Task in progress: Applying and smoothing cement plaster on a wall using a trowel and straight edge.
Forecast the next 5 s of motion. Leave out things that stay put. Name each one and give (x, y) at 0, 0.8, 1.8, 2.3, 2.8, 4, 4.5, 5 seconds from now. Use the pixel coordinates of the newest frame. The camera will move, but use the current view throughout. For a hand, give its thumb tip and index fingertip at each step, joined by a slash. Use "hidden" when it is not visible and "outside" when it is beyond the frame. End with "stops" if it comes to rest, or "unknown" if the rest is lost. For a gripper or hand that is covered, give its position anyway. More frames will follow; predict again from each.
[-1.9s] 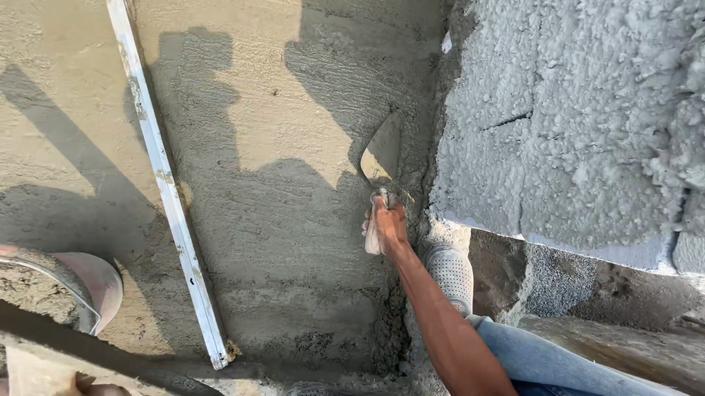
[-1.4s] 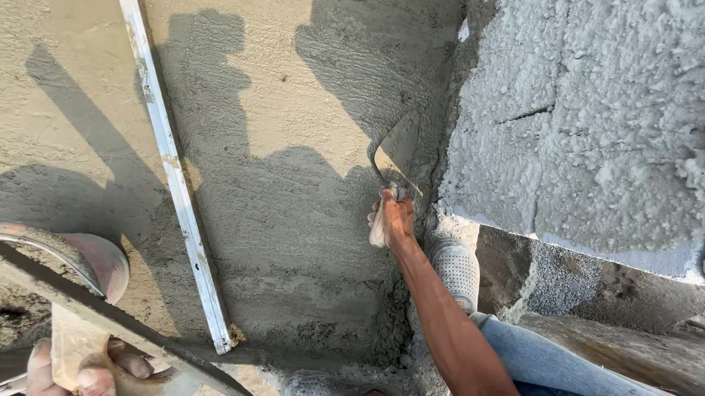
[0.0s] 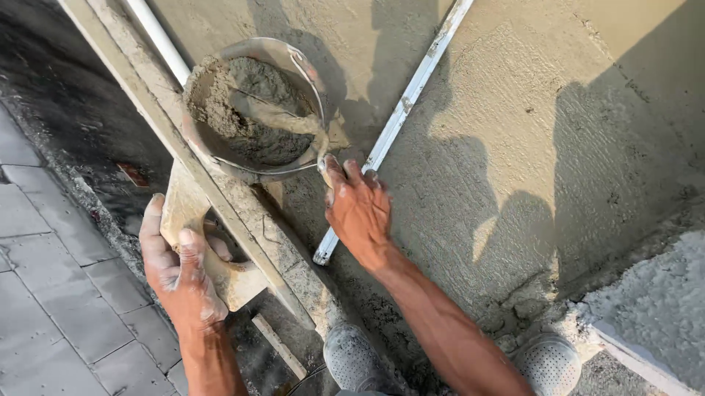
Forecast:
pointed steel trowel: (295, 123) (537, 262) (533, 299) (397, 138) (446, 149) (477, 337) (414, 239) (393, 116)
long wooden plastering float: (196, 176) (306, 191) (363, 178) (249, 173) (206, 244) (247, 256) (204, 240) (223, 253)
left hand: (187, 232)/(161, 204) (277, 189)/(279, 186) (350, 197)/(326, 162) (234, 214)/(207, 179) (180, 280)/(191, 257) (218, 291)/(190, 257) (195, 295)/(175, 262) (195, 294)/(175, 265)
right hand: (332, 203)/(335, 155) (505, 276)/(498, 274) (485, 306)/(483, 313) (400, 221)/(402, 195) (440, 172)/(437, 144) (514, 313)/(498, 315) (483, 268)/(471, 254) (390, 130)/(397, 116)

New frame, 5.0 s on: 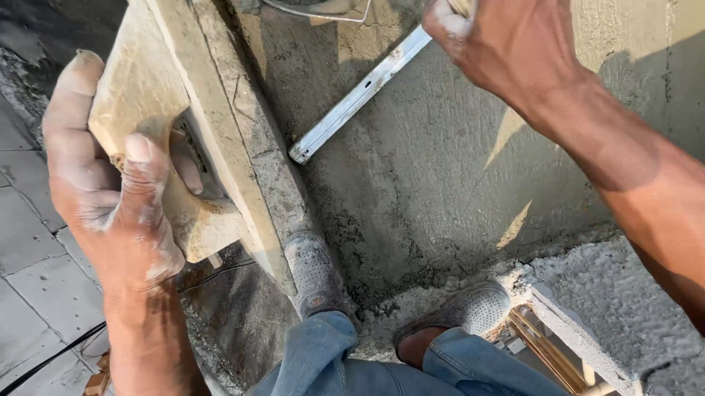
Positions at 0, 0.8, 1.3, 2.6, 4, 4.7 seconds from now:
pointed steel trowel: (458, 6) (430, 250) (409, 250) outside (437, 64) outside
long wooden plastering float: (196, 93) (276, 116) (245, 129) (117, 54) outside outside
left hand: (145, 142)/(93, 85) (227, 149)/(184, 86) (197, 149)/(156, 94) (129, 128)/(82, 74) outside (29, 64)/(11, 19)
right hand: (445, 24)/(462, 9) (471, 233)/(462, 236) (456, 263)/(450, 244) (390, 34)/outside (438, 136)/(453, 117) outside

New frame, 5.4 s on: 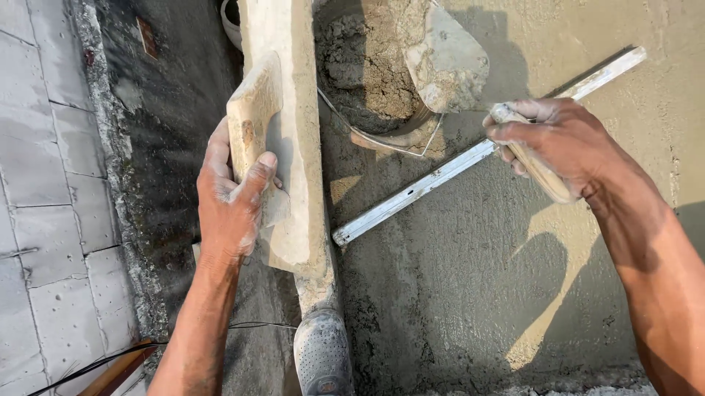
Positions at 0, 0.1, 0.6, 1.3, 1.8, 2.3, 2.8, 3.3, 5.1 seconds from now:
pointed steel trowel: (457, 79) (473, 96) (430, 264) (400, 310) (408, 334) (403, 282) (418, 238) (408, 299) hidden
long wooden plastering float: (281, 105) (291, 90) (361, 140) (381, 139) (358, 79) stops
aluminium straight edge: (479, 152) (479, 152) (479, 152) (479, 152) (484, 126) (504, 109) (497, 112) (480, 143) (179, 4)
left hand: (273, 150)/(243, 106) (290, 137)/(260, 92) (366, 71)/(359, 76) (384, 95)/(368, 105) (376, 236)/(367, 204) (382, 210)/(370, 177) (379, 210)/(365, 190) (405, 236)/(391, 208) (244, 237)/(236, 224)
right hand: (497, 137)/(496, 122) (517, 158)/(513, 138) (476, 310)/(478, 280) (430, 324)/(432, 306) (451, 351)/(444, 331) (432, 266)/(439, 265) (439, 254)/(438, 237) (433, 303)/(439, 298) unknown

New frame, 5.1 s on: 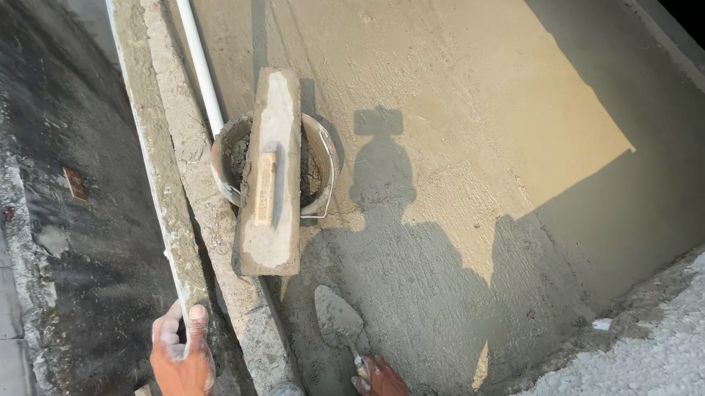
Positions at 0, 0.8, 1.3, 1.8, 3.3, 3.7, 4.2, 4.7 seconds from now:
aluminium straight edge: (154, 143) (145, 284) (172, 286) (211, 307) (271, 357) (273, 353) (276, 360) (282, 367)
left hand: (201, 307)/(193, 302) (181, 383)/(175, 379) (210, 373)/(211, 377) (237, 376)/(247, 381) (270, 334)/(280, 334) (269, 333)/(278, 335) (281, 368)/(289, 373) (288, 375)/(292, 381)

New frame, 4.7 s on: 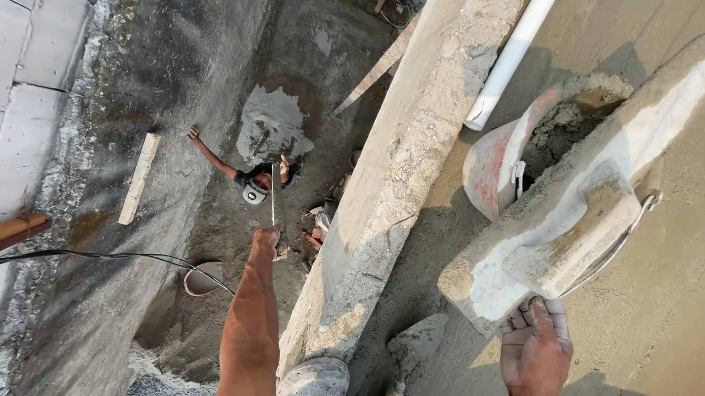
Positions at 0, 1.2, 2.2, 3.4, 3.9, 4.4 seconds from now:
pointed steel trowel: (412, 352) (412, 352) (412, 352) outside (690, 123) (538, 268)
long wooden plastering float: (589, 198) (589, 198) (549, 97) (503, 197) (476, 157) (452, 249)
aluminium straight edge: (277, 204) (287, 172) hidden hidden hidden hidden
mortar bucket with wire handle: (556, 160) (549, 156) (602, 103) outside stops
left hand: (280, 221)/(277, 224) (292, 177)/(279, 167) (491, 216)/(508, 100) (429, 327)/(428, 238) (414, 285)/(405, 199) (417, 294)/(432, 233)
right hand: (537, 304)/(542, 287) (567, 282)/(543, 253) (541, 178)/(541, 175) (697, 233)/outside (688, 153)/(685, 154) (527, 344)/(527, 318)

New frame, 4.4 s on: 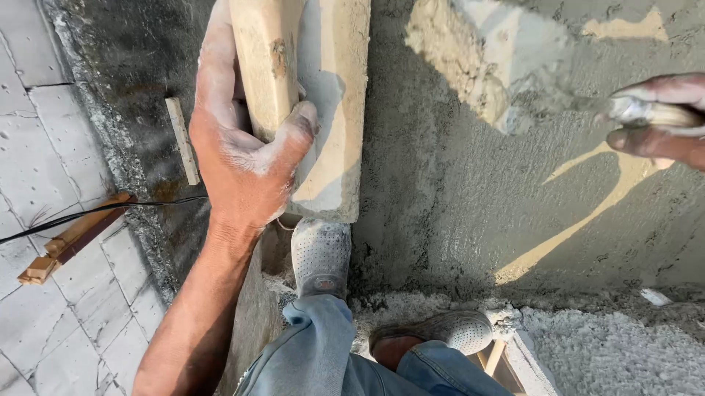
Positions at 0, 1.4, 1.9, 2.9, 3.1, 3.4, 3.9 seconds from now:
pointed steel trowel: (534, 77) (410, 290) (457, 259) outside hidden hidden hidden
long wooden plastering float: (308, 49) (504, 135) (492, 131) (478, 52) (483, 50) (573, 144) (446, 166)
left hand: (307, 117)/(244, 26) (499, 237)/(486, 162) (480, 227)/(465, 159) (485, 236)/(455, 136) (492, 230)/(462, 136) (518, 305)/(530, 235) (401, 66)/(390, 23)
right hand: (580, 183)/(577, 157) (453, 282)/(431, 259) (477, 258)/(461, 239) outside outside (563, 227)/(584, 195) (431, 234)/(462, 199)

